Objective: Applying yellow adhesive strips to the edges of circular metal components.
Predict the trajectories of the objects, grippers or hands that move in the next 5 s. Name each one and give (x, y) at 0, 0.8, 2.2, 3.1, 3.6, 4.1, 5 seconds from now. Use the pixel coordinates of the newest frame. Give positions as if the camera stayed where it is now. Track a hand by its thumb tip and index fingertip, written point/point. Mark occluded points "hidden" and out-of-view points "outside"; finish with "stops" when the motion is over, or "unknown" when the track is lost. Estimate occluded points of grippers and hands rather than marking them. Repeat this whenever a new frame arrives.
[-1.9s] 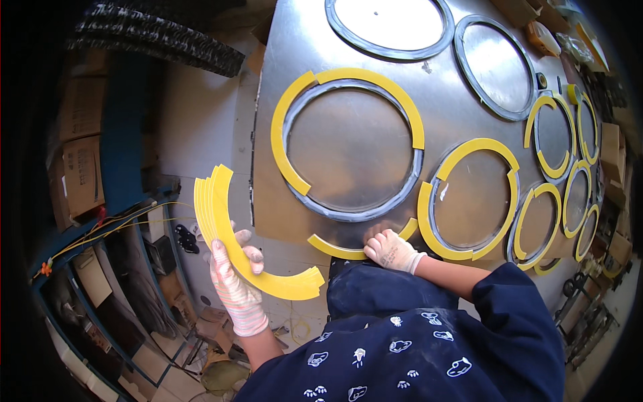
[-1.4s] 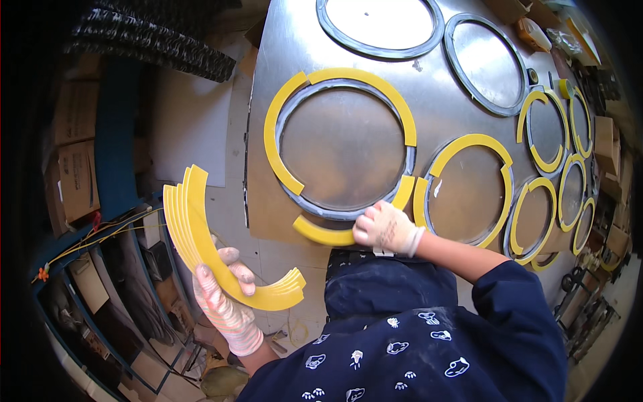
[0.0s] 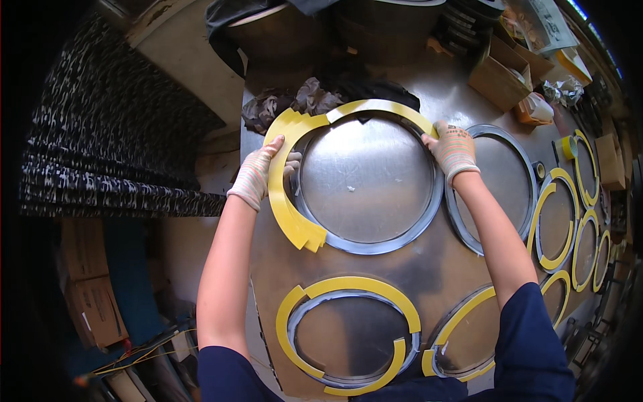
stack of curved yellow strips: (277, 186) (217, 238) (424, 285) (421, 221) (409, 204) (540, 225) (513, 229)
curved yellow strip: (387, 107) (409, 118) stops
curved yellow strip: hidden hidden hidden (473, 125) (496, 130) stops
black tape roll: (540, 171) (540, 171) (540, 171) (540, 171) (540, 171) (540, 171) (578, 251)
left hand: (284, 136)/(293, 150) (205, 192)/(219, 204) (419, 254)/(420, 238) (440, 164)/(430, 167) (414, 156)/(411, 167) (541, 231)/(550, 200) (540, 308)/(536, 272)
right hand: (427, 138)/(440, 132) (300, 286)/(313, 232) (438, 340)/(444, 306) (473, 119)/(453, 118) (486, 176)/(482, 182) (518, 241)/(529, 224) (572, 266)/(565, 250)

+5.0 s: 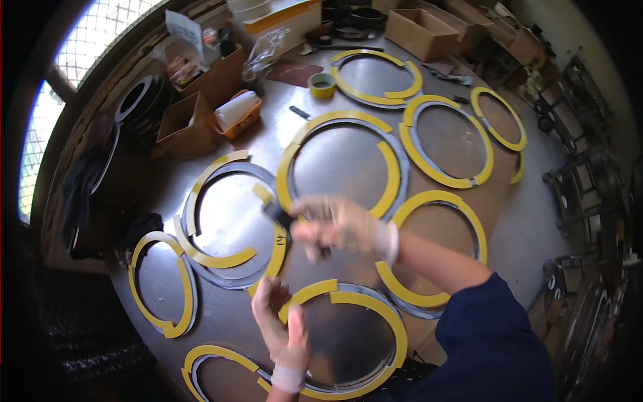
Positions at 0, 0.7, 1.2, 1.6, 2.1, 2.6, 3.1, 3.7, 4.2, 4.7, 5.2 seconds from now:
black tape roll: (279, 215) (378, 362) (420, 211) (429, 133) (429, 92) (442, 94) stops
black-handled knife: (458, 99) (458, 99) (449, 95) (482, 102) (453, 76) (445, 81) (457, 76) (449, 72) (441, 82) (440, 77) (437, 76)
left hand: (302, 305)/(260, 277) (412, 360)/(372, 345) (502, 277)/(468, 280) (468, 165)/(466, 172) (434, 80)/(428, 88) (437, 77)/(438, 81) (435, 78)/(436, 81) (431, 80)/(433, 83) stops
right hand: (298, 234)/(284, 223) (489, 152)/(487, 144) (455, 102)/(455, 99) (480, 96)/(475, 105) (454, 70)/(451, 80) (447, 77)/(448, 87) (457, 72)/(458, 83) (452, 73)/(447, 70) (447, 84)/(441, 77) (448, 80)/(442, 73) (444, 72)/(437, 73)

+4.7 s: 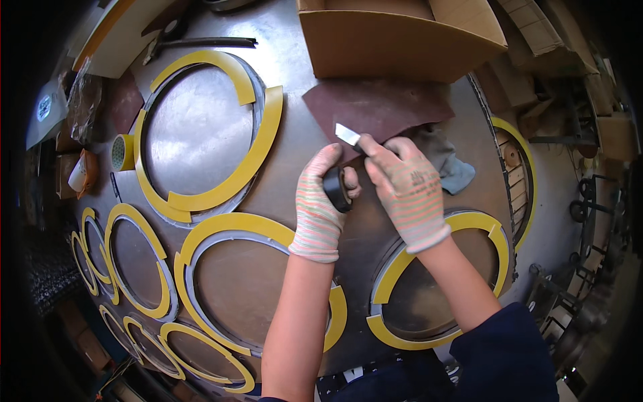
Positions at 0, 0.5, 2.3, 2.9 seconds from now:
black tape roll: (337, 189) (332, 190) outside outside
black-handled knife: (363, 147) (361, 140) (208, 337) (186, 389)
left hand: (330, 149)/(332, 155) (324, 147)/(330, 154) outside outside
right hand: (377, 168)/(368, 143) (372, 144)/(366, 131) (214, 344)/(202, 334) outside/(188, 397)

